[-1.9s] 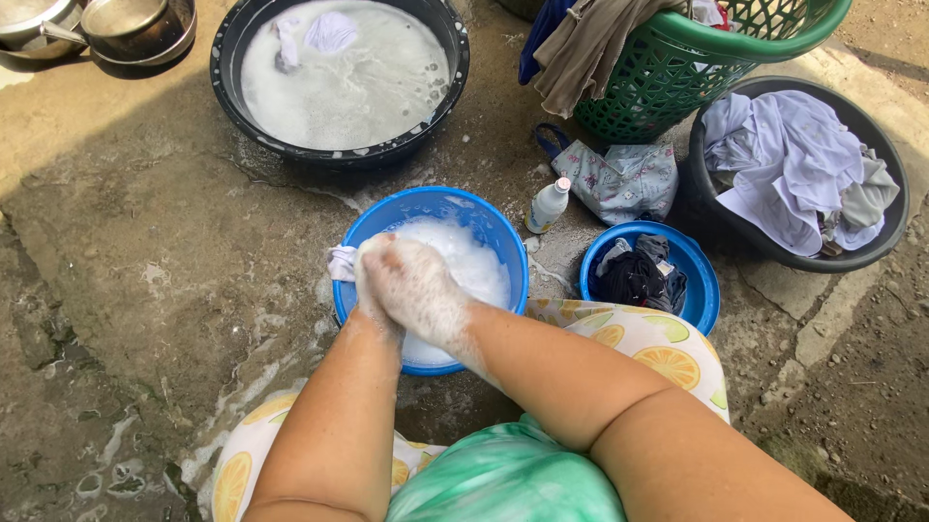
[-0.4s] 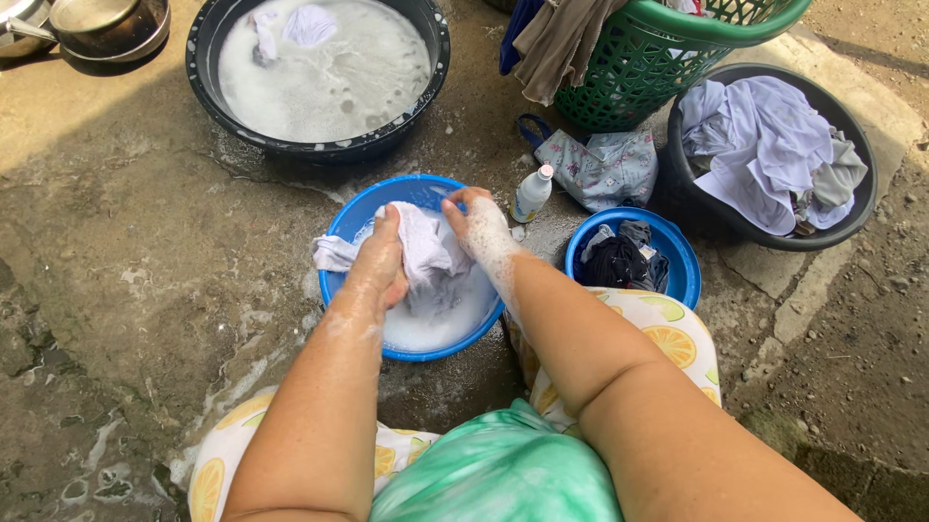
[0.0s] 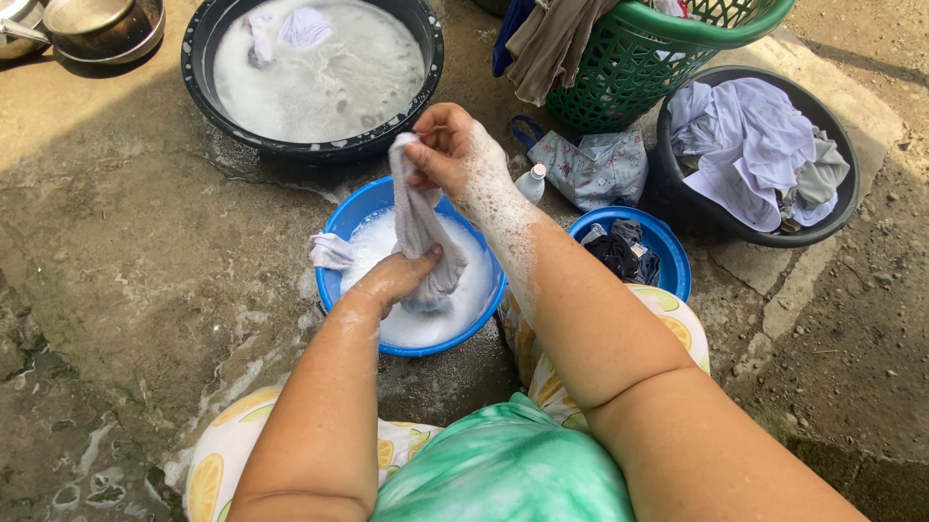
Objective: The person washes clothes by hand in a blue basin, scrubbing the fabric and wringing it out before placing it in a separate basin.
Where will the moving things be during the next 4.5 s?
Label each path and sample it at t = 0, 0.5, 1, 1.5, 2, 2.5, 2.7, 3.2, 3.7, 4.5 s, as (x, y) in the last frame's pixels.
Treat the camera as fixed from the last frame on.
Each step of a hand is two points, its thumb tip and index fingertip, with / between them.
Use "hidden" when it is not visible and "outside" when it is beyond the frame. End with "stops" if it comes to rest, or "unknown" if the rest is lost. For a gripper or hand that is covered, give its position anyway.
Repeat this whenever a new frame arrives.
white towel with red print: (422, 232) (380, 263) (380, 270) (410, 256) (409, 234) (419, 264) (374, 265) (386, 251) (381, 281) (404, 241)
left hand: (445, 244)/(438, 243) (385, 216)/(407, 219) (376, 220)/(397, 225) (367, 203)/(418, 209) (398, 197)/(408, 200) (383, 218)/(406, 227) (365, 212)/(394, 221) (346, 204)/(376, 212) (378, 220)/(396, 230) (367, 233)/(365, 217)
right hand: (412, 150)/(419, 145) (372, 270)/(387, 240) (381, 254)/(382, 264) (406, 225)/(420, 213) (416, 231)/(416, 219) (392, 212)/(395, 221) (369, 254)/(367, 258) (410, 229)/(397, 238) (373, 255)/(378, 257) (424, 213)/(422, 205)

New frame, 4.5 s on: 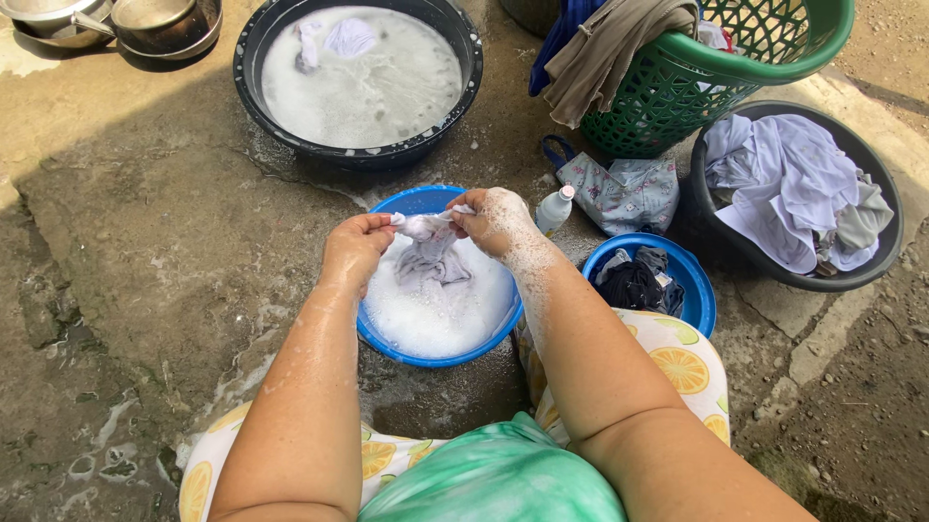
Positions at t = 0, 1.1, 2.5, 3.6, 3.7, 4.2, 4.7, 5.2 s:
white towel with red print: (430, 246) (421, 237) (378, 116) (433, 272) (438, 272) (398, 214) (421, 260) (415, 279)
left hand: (394, 236)/(394, 220) (328, 197)/(336, 194) outside/(362, 10) (430, 293)/(399, 279) (435, 289)/(407, 271) (335, 88)/(361, 91) (412, 206)/(424, 213) (418, 236)/(400, 228)
right hand: (451, 220)/(451, 212) (468, 214)/(484, 213) (430, 233)/(446, 216) (435, 221)/(447, 222) (432, 221)/(441, 222) (419, 247)/(435, 231) (413, 233)/(401, 191) (433, 217)/(446, 228)

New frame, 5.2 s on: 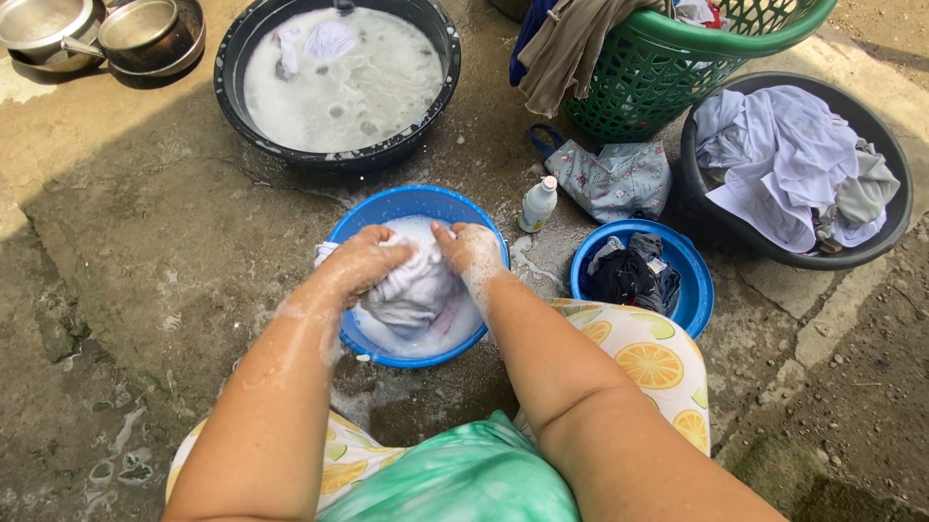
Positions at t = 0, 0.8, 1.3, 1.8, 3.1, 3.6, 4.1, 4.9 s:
white towel with red print: (412, 283) (358, 246) (404, 274) (387, 276) (411, 273) (388, 247) (373, 229) (326, 150)
left hand: (407, 241)/(394, 233) (376, 220)/(390, 228) (379, 205)/(396, 220) (379, 199)/(403, 237) (389, 215)/(406, 222) (257, 172)/(284, 198) (199, 140)/(227, 168) (281, 97)/(312, 117)
right hand: (428, 220)/(443, 230) (328, 267)/(334, 257) (402, 236)/(411, 219) (410, 265)/(386, 236) (391, 206)/(396, 223) (472, 181)/(478, 195) (485, 150)/(488, 142) (400, 263)/(399, 248)

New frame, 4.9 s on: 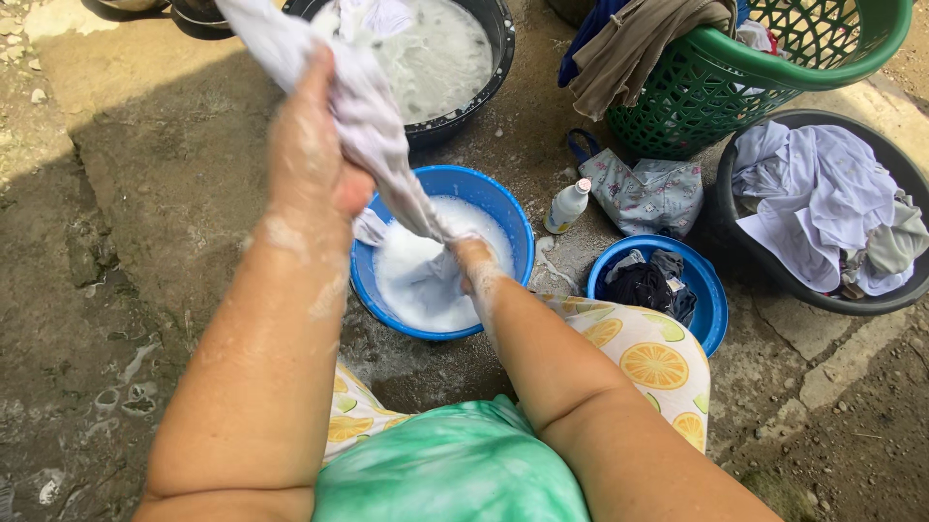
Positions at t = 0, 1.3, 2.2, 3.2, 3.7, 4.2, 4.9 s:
white towel with red print: (370, 123) (439, 235) (429, 256) (397, 23) stops
beige towel with blue print: hidden hidden hidden hidden (465, 261) (470, 233) (421, 219)
left hand: (344, 62)/(370, 86) (420, 186)/(422, 199) (454, 213)/(430, 204) (367, 248)/(380, 215) (414, 261)/(443, 234) (464, 233)/(464, 227) (383, 163)/(414, 165)
right hand: (422, 245)/(423, 231) (427, 198)/(406, 197) (432, 235)/(414, 259) (450, 342)/(455, 315) (465, 224)/(462, 214) (483, 189)/(489, 163) (446, 246)/(465, 236)

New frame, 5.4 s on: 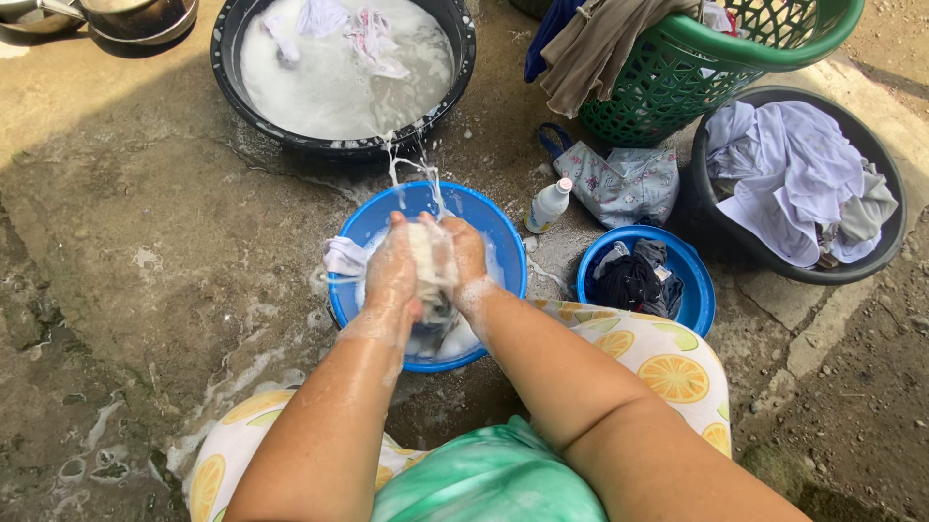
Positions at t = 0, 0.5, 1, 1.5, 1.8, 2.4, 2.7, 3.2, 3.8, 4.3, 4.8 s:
beige towel with blue print: (431, 268) (428, 245) (440, 219) (438, 231) (393, 247) (428, 267) (438, 264) (423, 218) (448, 274) (449, 258) (398, 206)
left hand: (396, 213)/(416, 217) (384, 179)/(411, 189) (407, 184)/(418, 168) (444, 206)/(443, 185) (398, 208)/(407, 203) (403, 205)/(419, 218) (441, 252)/(422, 206) (379, 160)/(403, 151) (417, 203)/(445, 209) (451, 231)/(437, 203) (359, 158)/(380, 147)
right hand: (417, 214)/(418, 236) (470, 257)/(476, 241) (466, 264)/(470, 254) (446, 264)/(436, 231) (377, 276)/(397, 234) (408, 219)/(425, 239) (420, 241)/(430, 241) (452, 259)/(450, 246) (431, 198)/(446, 227) (463, 205)/(472, 228) (432, 258)/(441, 254)

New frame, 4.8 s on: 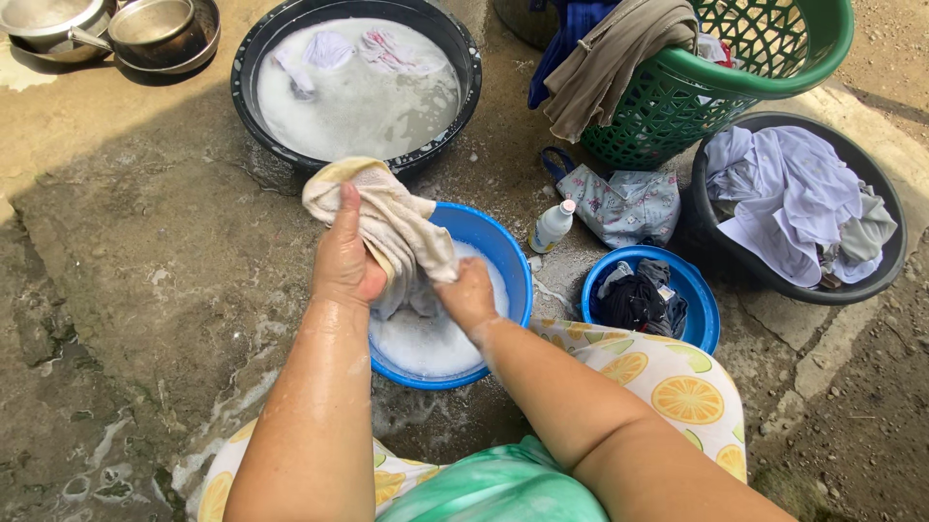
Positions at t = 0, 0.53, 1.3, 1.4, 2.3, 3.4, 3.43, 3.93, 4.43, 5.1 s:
beige towel with blue print: (395, 232) (432, 295) (447, 244) (450, 236) (447, 263) (452, 257) (451, 257) (461, 207) (442, 222) (463, 183)
left hand: (356, 188)/(377, 177) (411, 228)/(427, 238) (384, 194)/(436, 199) (376, 192)/(428, 199) (429, 247)/(423, 232) (455, 108)/(444, 129) (461, 127)/(439, 135) (367, 218)/(367, 201) (333, 189)/(339, 186) (427, 239)/(428, 241)
right hand: (428, 282)/(438, 277) (418, 233)/(428, 261) (518, 182)/(470, 183) (538, 178)/(491, 166) (437, 216)/(451, 208) (429, 178)/(425, 151) (433, 175)/(427, 154) (523, 71)/(515, 65) (488, 136)/(484, 102) unknown

